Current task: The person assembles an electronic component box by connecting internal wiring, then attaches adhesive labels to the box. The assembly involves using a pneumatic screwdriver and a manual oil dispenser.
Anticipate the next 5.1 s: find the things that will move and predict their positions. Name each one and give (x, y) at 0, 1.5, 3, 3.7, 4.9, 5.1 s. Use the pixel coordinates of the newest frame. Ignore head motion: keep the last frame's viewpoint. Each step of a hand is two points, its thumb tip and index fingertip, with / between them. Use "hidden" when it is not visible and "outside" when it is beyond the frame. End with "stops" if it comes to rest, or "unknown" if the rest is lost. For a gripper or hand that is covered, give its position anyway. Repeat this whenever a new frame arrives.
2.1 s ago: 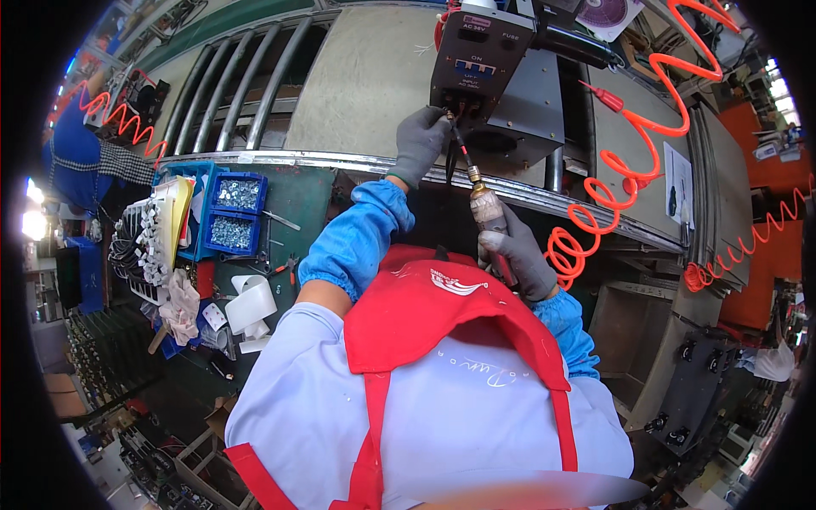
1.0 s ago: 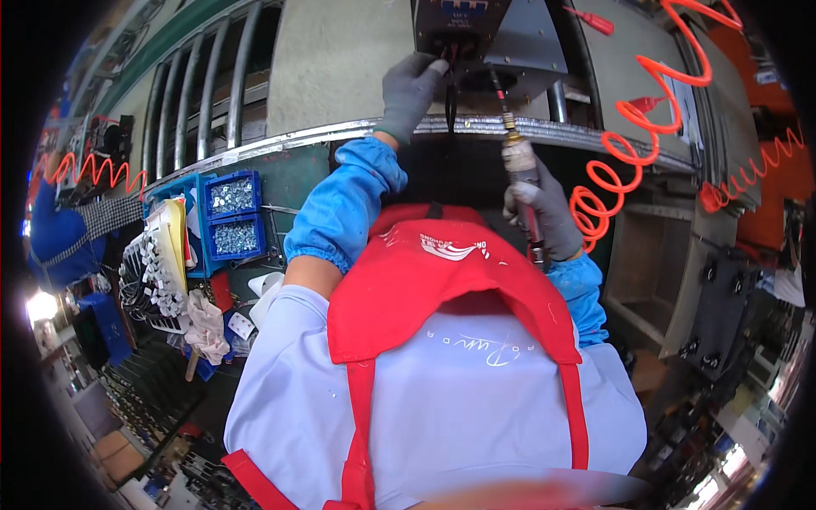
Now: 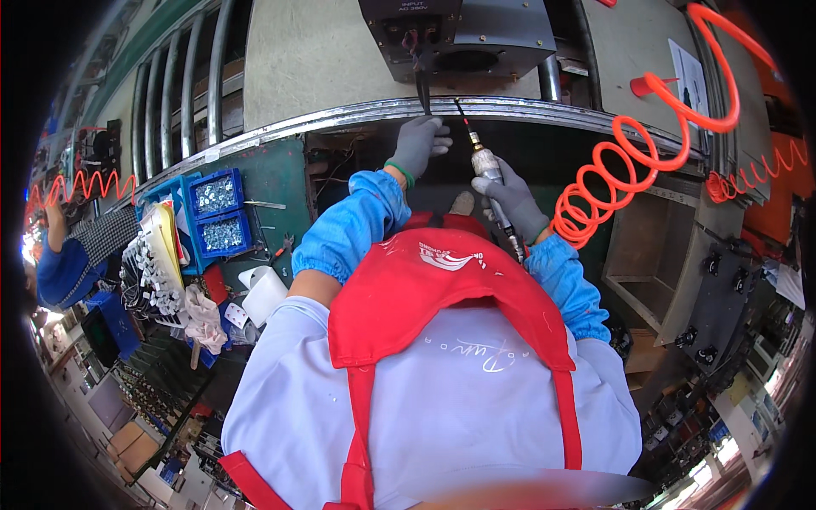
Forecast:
pneumatic screwdriver: (488, 176) (475, 184) (476, 183) (491, 168) (515, 174) (523, 179)
small brass screw: hidden (384, 85) (382, 66) (419, 50) hidden hidden
left hand: (438, 119)/(441, 120) (369, 81)/(386, 73) (367, 66)/(387, 54) (419, 44)/(416, 52) (455, 115)/(456, 114) (463, 108)/(466, 108)
right hand: (476, 183)/(483, 160) (505, 182)/(464, 191) (511, 181)/(457, 182) (492, 196)/(479, 144) (503, 178)/(509, 158) (514, 187)/(517, 163)

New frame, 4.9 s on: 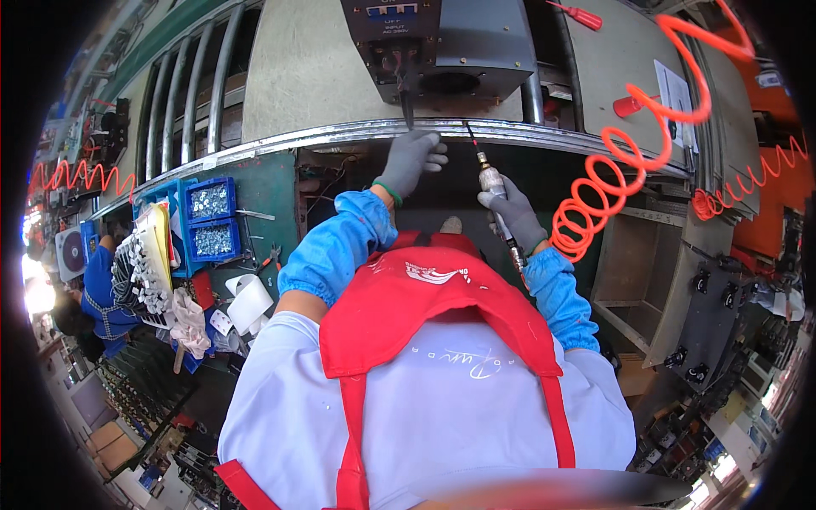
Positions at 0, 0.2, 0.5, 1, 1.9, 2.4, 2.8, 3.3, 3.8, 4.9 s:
pneumatic screwdriver: (495, 194) (501, 197) (515, 205) (519, 209) (472, 220) (453, 185) (461, 194) (456, 203) (449, 205) (438, 196)
small brass screw: hidden hidden hidden hidden (400, 121) (399, 84) (401, 89) (377, 103) (355, 116) (365, 98)
left hand: (436, 136)/(439, 135) (447, 130)/(450, 130) (470, 130)/(459, 125) (456, 118)/(461, 116) (390, 122)/(397, 110) (398, 97)/(407, 85) (381, 98)/(394, 89) (351, 97)/(378, 94) (334, 100)/(360, 111) (355, 82)/(381, 101)
right hand: (482, 197)/(490, 179) (491, 205)/(496, 182) (505, 213)/(511, 190) (513, 223)/(518, 192) (480, 237)/(462, 204) (451, 197)/(446, 170) (458, 216)/(457, 169) (449, 235)/(453, 176) (443, 241)/(448, 178) (442, 216)/(432, 178)

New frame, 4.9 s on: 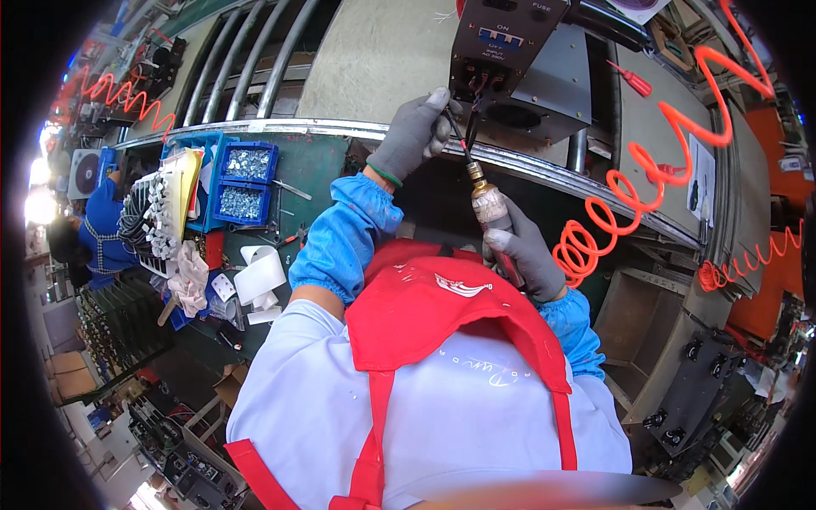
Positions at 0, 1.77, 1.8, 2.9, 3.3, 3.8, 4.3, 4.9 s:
pneumatic screwdriver: (491, 214) (468, 221) (468, 220) (395, 183) (396, 188) (372, 193) (449, 209) (490, 224)
small brass screw: hidden hidden hidden hidden hidden hidden (389, 112) (435, 117)
left hand: (442, 90)/(457, 115) outside outside (211, 244)/(207, 240) (220, 241)/(219, 240) (238, 168)/(248, 171) (378, 102)/(396, 111) (428, 110)/(447, 118)
right hand: (493, 232)/(485, 196) (468, 237)/(470, 213) (467, 237)/(471, 213) (402, 196)/(393, 181) (396, 202)/(395, 187) (373, 214)/(368, 178) (443, 241)/(452, 190) (511, 235)/(477, 222)

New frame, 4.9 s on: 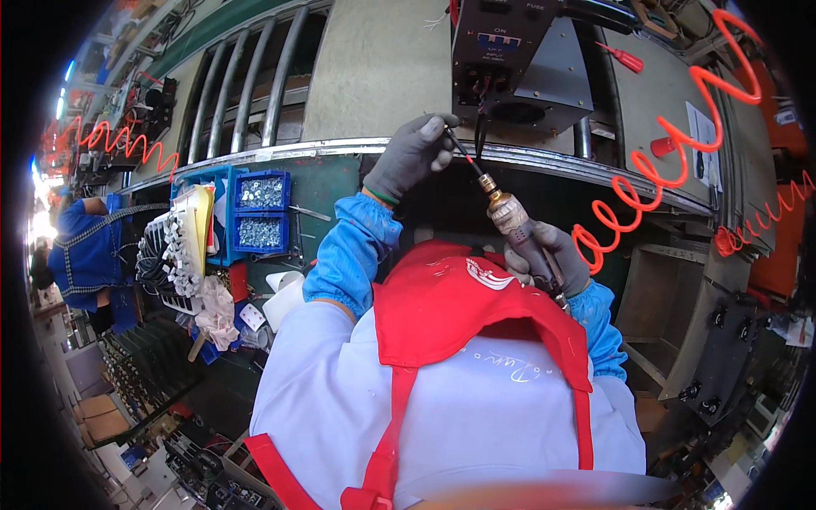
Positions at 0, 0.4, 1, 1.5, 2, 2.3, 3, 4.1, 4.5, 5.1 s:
pneumatic screwdriver: (513, 223) (526, 215) (516, 195) (519, 180) (514, 187) (516, 190) (549, 205) (507, 185) (466, 175) (446, 166)
small brass screw: (445, 126) (483, 100) (470, 91) (469, 86) (471, 87) (471, 87) (489, 90) (475, 80) hidden hidden
left hand: (438, 120)/(456, 125) (468, 102)/(463, 97) (466, 92)/(462, 91) (470, 94)/(463, 90) (475, 93)/(473, 91) (472, 94)/(469, 88) (472, 89)/(460, 87) (471, 93)/(453, 87) (476, 88)/(462, 67) (477, 90)/(464, 69)
right hand: (535, 232)/(500, 223) (526, 229)/(514, 194) (510, 206)/(505, 175) (532, 179)/(511, 182) (522, 189)/(501, 180) (525, 192)/(503, 180) (552, 207)/(528, 189) (508, 194)/(497, 177) (481, 184)/(473, 176) (459, 180)/(472, 167)

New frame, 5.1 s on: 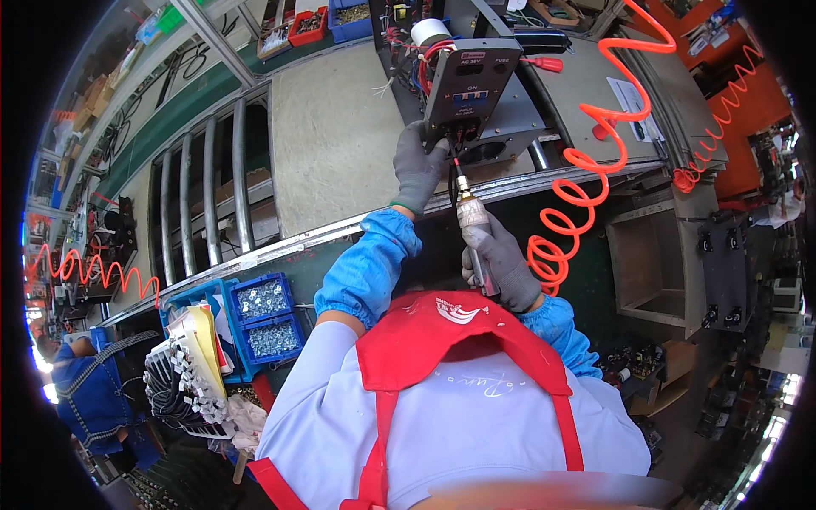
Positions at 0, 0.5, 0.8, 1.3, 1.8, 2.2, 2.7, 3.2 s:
pneumatic screwdriver: (473, 224) (513, 232) (623, 230) (627, 140) (624, 139) (624, 118) stops
dark grey metal electronic component box: (469, 79) (469, 79) (469, 79) (469, 79) (503, 45) (465, 63) (452, 55) (471, 65)
left hand: (444, 143)/(425, 126) (439, 142)/(419, 128) (436, 141)/(415, 129) (423, 145)/(389, 120) (443, 90)/(422, 49) (449, 80)/(436, 45) (558, 104)/(543, 70) (334, 51)/(312, 46)
right hand: (468, 232)/(468, 216) (471, 256)/(472, 224) (595, 244)/(596, 233) (615, 164)/(614, 154) (612, 159)/(616, 152) (524, 125)/(523, 117) (532, 114)/(543, 96) (558, 117)/(564, 80)

